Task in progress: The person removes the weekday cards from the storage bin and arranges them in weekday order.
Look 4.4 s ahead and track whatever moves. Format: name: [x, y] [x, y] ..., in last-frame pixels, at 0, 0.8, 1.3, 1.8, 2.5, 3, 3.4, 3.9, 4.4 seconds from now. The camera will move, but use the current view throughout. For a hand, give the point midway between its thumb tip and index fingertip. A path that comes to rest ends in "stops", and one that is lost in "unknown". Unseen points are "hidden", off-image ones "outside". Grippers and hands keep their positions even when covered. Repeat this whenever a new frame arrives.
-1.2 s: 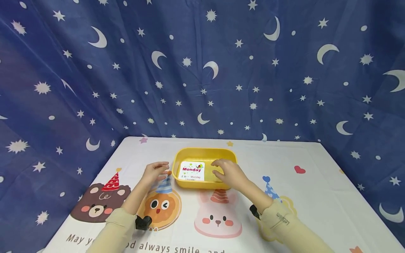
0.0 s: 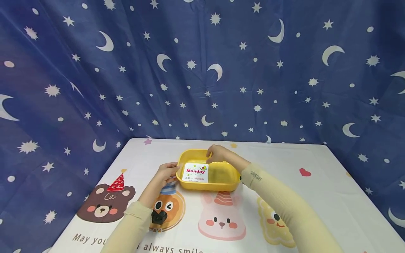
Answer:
Monday flashcard: [196, 173] [195, 173] [195, 173] [195, 172] [197, 171] [200, 168] [203, 164] [208, 159] [220, 159]
right hand: [207, 160] [202, 163] [203, 165] [204, 168] [206, 163] [207, 161] [210, 155] [214, 153] [226, 152]

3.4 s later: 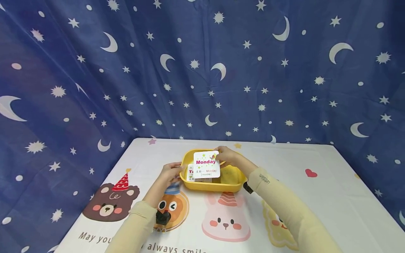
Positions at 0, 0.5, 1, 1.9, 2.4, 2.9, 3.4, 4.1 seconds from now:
Monday flashcard: [206, 164] [211, 159] [224, 159] [256, 159] [266, 158] [266, 158] [260, 160] [260, 162]
right hand: [213, 155] [217, 154] [230, 153] [263, 157] [272, 156] [274, 157] [267, 161] [267, 164]

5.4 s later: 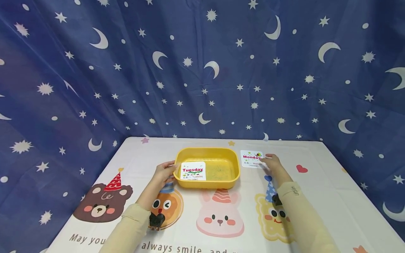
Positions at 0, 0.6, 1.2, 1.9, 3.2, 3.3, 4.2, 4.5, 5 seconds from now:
right hand: [264, 158] [260, 151] [236, 150] [211, 161] [206, 170] stops

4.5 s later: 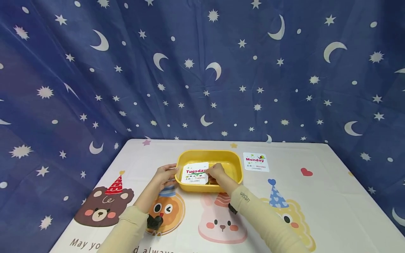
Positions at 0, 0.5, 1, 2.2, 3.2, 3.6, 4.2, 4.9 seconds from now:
Tuesday flashcard: [195, 173] [195, 172] [198, 171] [205, 167] [232, 178] [250, 184] [269, 180] [279, 178]
right hand: [205, 172] [207, 172] [206, 170] [211, 163] [239, 173] [256, 179] [276, 178] [288, 178]

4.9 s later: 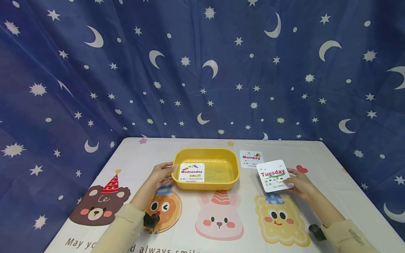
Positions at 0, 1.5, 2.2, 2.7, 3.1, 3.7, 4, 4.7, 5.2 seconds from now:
Tuesday flashcard: [275, 176] [278, 161] stops
right hand: [284, 175] [287, 161] [286, 162] [286, 163] [289, 163] [284, 156] [272, 152] [238, 151] [219, 158]

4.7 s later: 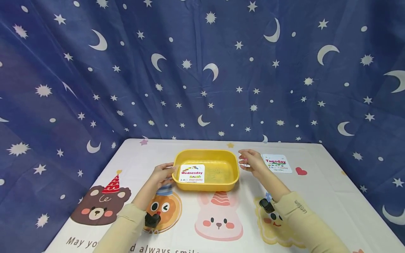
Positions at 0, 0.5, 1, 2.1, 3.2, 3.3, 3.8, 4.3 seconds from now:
Wednesday flashcard: [192, 174] [192, 174] [192, 174] [191, 173] [194, 172] [194, 172] [197, 169] [202, 167]
right hand: [238, 152] [219, 159] [208, 168] [201, 171] [203, 173] [204, 172] [206, 166] [212, 161]

